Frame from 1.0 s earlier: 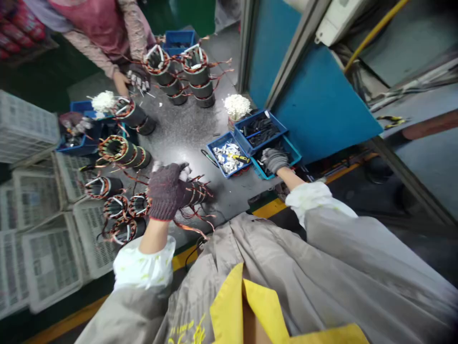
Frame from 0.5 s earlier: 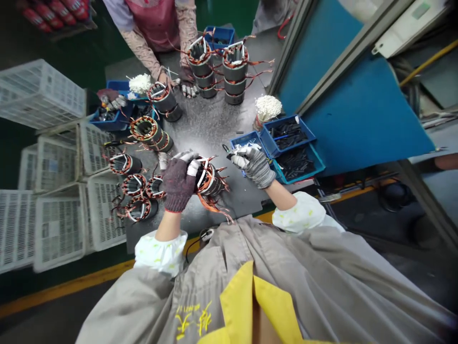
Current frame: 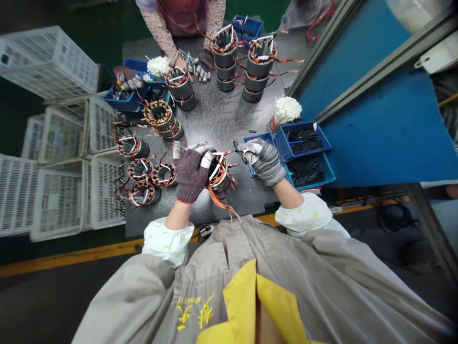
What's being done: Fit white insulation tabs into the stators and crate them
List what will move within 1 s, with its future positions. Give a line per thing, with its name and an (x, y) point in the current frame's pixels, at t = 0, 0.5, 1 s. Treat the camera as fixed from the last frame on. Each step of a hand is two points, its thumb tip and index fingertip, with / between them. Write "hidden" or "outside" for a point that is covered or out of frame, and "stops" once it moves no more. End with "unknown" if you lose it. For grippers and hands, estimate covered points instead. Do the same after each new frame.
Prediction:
right hand: (242, 151)/(237, 149) (234, 150)/(228, 149) (243, 164)/(241, 165)

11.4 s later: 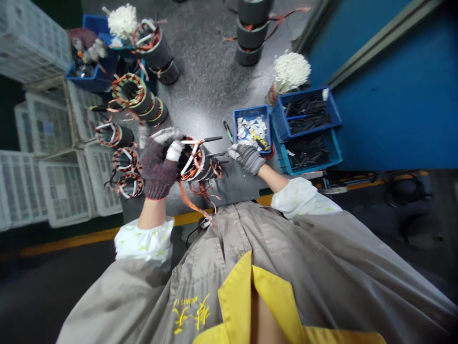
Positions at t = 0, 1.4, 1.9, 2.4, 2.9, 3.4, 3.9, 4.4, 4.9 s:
copper-wound stator: hidden (190, 161) (190, 160) (192, 160) (194, 159) (196, 162) (197, 161) (198, 159) (152, 151)
right hand: (224, 156)/(225, 156) (236, 155)/(233, 153) (228, 154)/(229, 154) (225, 151)/(219, 152) (219, 150)/(216, 154) (168, 106)/(164, 119) (199, 149)/(215, 144) (183, 115)/(179, 116) unknown

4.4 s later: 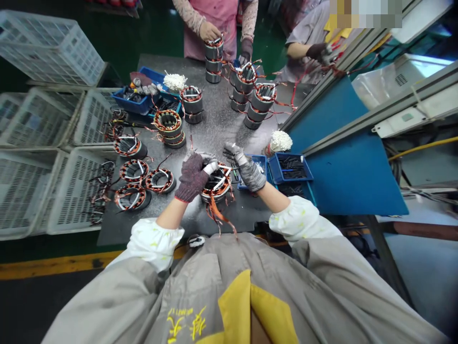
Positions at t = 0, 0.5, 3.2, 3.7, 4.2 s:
copper-wound stator: (216, 182) (182, 165) stops
copper-wound stator: hidden (213, 197) (217, 186) (214, 187) (211, 186)
left hand: (213, 164)/(212, 162) (195, 159)/(195, 154) (206, 182)/(202, 173) stops

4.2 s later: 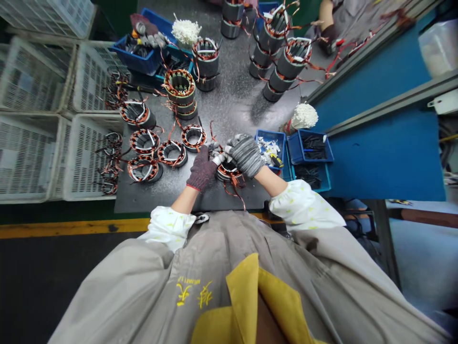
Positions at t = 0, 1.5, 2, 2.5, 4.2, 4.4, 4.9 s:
copper-wound stator: (227, 161) (213, 156) (188, 172) stops
copper-wound stator: hidden (230, 167) (227, 166) (230, 166) (232, 166) (231, 165) (227, 134)
white insulation tabs: hidden hidden hidden hidden hidden (261, 142) (232, 174)
left hand: (221, 157)/(215, 148) (220, 164)/(214, 158) (212, 173)/(212, 163) (225, 164)/(223, 157) (228, 159)/(226, 156) (236, 181)/(232, 175) (227, 147)/(225, 141)
right hand: (223, 153)/(226, 154) (251, 144)/(244, 150) unknown

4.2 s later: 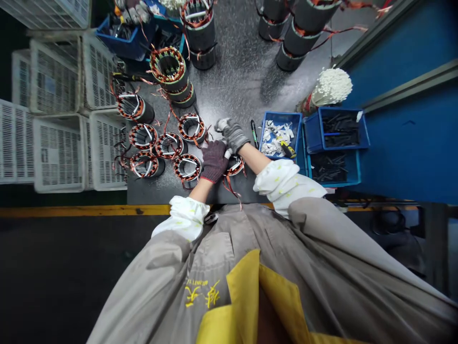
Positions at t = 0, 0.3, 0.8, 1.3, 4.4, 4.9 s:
copper-wound stator: (230, 160) (228, 160) (225, 122) (218, 123) stops
copper-wound stator: hidden hidden (226, 160) (230, 160) (210, 158) (211, 154)
white insulation tabs: hidden (267, 128) (233, 167) (238, 161) (247, 150) (268, 151)
left hand: (227, 152)/(225, 147) (236, 175)/(232, 169) (227, 137)/(226, 130) (229, 168)/(230, 161) (218, 169)/(215, 158) (269, 164)/(268, 150)
right hand: (217, 121)/(220, 126) (263, 121)/(263, 130) (231, 169)/(228, 168) (233, 170)/(234, 165) (247, 160)/(242, 156) unknown

